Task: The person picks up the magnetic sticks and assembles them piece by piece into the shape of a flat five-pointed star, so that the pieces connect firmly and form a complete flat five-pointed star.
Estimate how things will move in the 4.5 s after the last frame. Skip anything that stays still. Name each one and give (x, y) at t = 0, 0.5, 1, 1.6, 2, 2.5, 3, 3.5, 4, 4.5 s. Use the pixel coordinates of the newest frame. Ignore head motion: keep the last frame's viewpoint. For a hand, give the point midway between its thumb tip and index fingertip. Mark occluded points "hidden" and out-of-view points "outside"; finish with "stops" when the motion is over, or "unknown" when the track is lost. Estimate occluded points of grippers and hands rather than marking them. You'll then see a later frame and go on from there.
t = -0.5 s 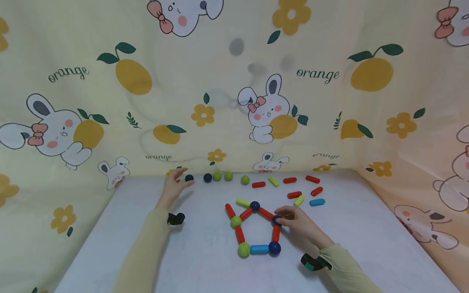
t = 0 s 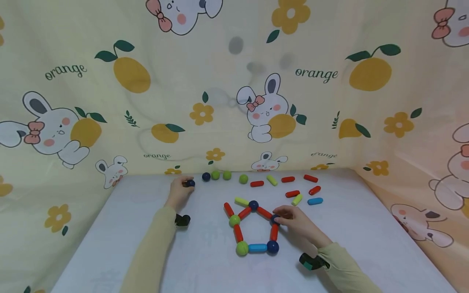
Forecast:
magnetic stick and ball star frame: (254, 229) (254, 228) (254, 229) (254, 229) (254, 229) (255, 229) (252, 230) (236, 233) (229, 231) (227, 231)
dark blue magnetic ball: (191, 184) (207, 189) (225, 198) (231, 199) (231, 199) (230, 200) (229, 200) (230, 198) (226, 196) (225, 195)
left hand: (197, 182) (213, 187) (230, 196) (235, 196) (234, 196) (232, 197) (235, 212) (228, 217) (223, 214) (221, 213)
right hand: (278, 214) (278, 215) (278, 215) (278, 215) (278, 215) (279, 215) (278, 219) (268, 229) (300, 200) (299, 201)

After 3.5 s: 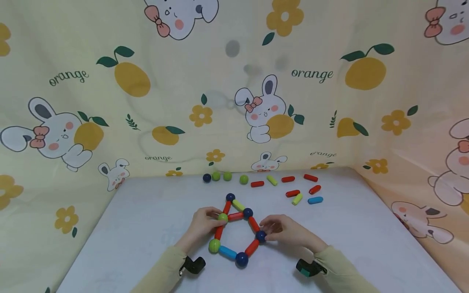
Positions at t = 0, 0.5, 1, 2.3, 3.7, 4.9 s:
lime green magnetic stick: (298, 199) (298, 199) (298, 199) (256, 213) stops
right hand: (268, 228) (300, 199) (300, 200) (257, 213) (283, 198) (318, 202)

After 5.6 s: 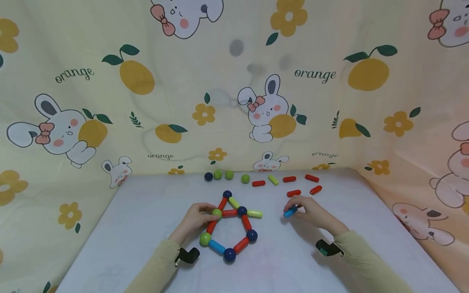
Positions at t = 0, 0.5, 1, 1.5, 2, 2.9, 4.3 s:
magnetic stick and ball star frame: (229, 230) (229, 230) (230, 230) (230, 230) (231, 230) (247, 232) (260, 228)
dark blue magnetic ball: (227, 195) (227, 195) (227, 195) (227, 195) (227, 194) (211, 217) (230, 247)
lime green magnetic stick: (254, 214) (254, 214) (254, 214) (254, 214) (255, 214) (244, 204) (237, 211)
light blue magnetic stick: (291, 212) (266, 226) (260, 226) (260, 227) (260, 226) (257, 205) (246, 202)
left hand: (223, 213) (222, 212) (222, 212) (223, 211) (224, 201) (216, 210) (227, 225)
right hand: (292, 213) (267, 228) (261, 227) (269, 224) (261, 241) (274, 214) (287, 209)

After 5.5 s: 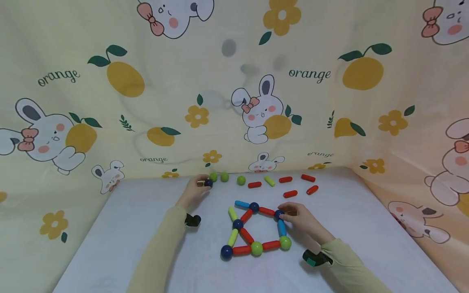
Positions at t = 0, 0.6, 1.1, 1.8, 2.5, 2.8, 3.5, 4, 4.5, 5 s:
magnetic stick and ball star frame: (257, 231) (257, 231) (257, 230) (256, 229) (256, 229) (256, 230) (255, 230) (240, 231) stops
dark blue magnetic ball: (226, 252) (226, 252) (226, 252) (226, 252) (226, 252) (226, 252) (223, 248) (204, 220) (204, 215) (204, 215)
lime green magnetic stick: (233, 214) (233, 214) (233, 214) (233, 214) (233, 214) (233, 214) (234, 213) (236, 205) stops
dark blue magnetic ball: (209, 183) (220, 194) (230, 201) (230, 202) (230, 203) (230, 203) (232, 202) (242, 196) stops
left hand: (214, 182) (227, 192) (236, 198) (235, 203) (231, 205) (227, 218) (231, 238) (209, 217) (208, 213) (208, 213)
right hand: (283, 211) (283, 211) (283, 211) (283, 211) (283, 212) (284, 211) (286, 216) (274, 234) (291, 197) (292, 194)

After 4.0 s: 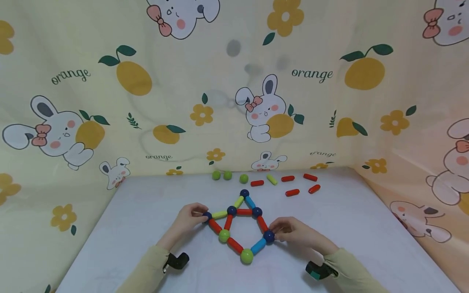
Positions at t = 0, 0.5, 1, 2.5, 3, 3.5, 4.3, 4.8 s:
red magnetic stick: (292, 192) (292, 192) (293, 193) (270, 214) stops
red magnetic stick: (314, 189) (314, 189) (314, 189) (314, 189) (314, 189) (314, 192) (291, 213) (279, 228)
right hand: (276, 231) (293, 195) (294, 193) (280, 205) (314, 189) (316, 192) (292, 214) (280, 229)

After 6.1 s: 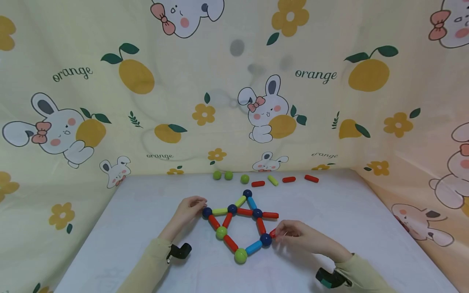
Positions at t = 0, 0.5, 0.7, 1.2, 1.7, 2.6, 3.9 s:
magnetic stick and ball star frame: (241, 228) (244, 229) (247, 229) (250, 226) (251, 229) (256, 229) (262, 231)
dark blue magnetic ball: (207, 212) (206, 220) (207, 227) (232, 263) (240, 267) (263, 270) (287, 269)
lime green magnetic stick: (240, 202) (238, 203) (235, 204) (223, 223) (224, 226) (233, 234) (244, 247)
light blue magnetic stick: (252, 203) (250, 203) (246, 202) (228, 211) (227, 214) (231, 221) (236, 234)
dark blue magnetic ball: (248, 194) (244, 194) (238, 194) (216, 213) (214, 218) (220, 230) (229, 247)
red magnetic stick: (270, 215) (270, 212) (267, 206) (243, 198) (240, 199) (238, 203) (235, 212)
red magnetic stick: (274, 233) (279, 226) (279, 219) (259, 198) (255, 197) (252, 195) (246, 200)
left hand: (210, 202) (214, 208) (215, 217) (235, 243) (234, 235) (223, 213) (217, 173)
right hand: (280, 237) (275, 243) (280, 234) (277, 212) (282, 219) (287, 213) (286, 207)

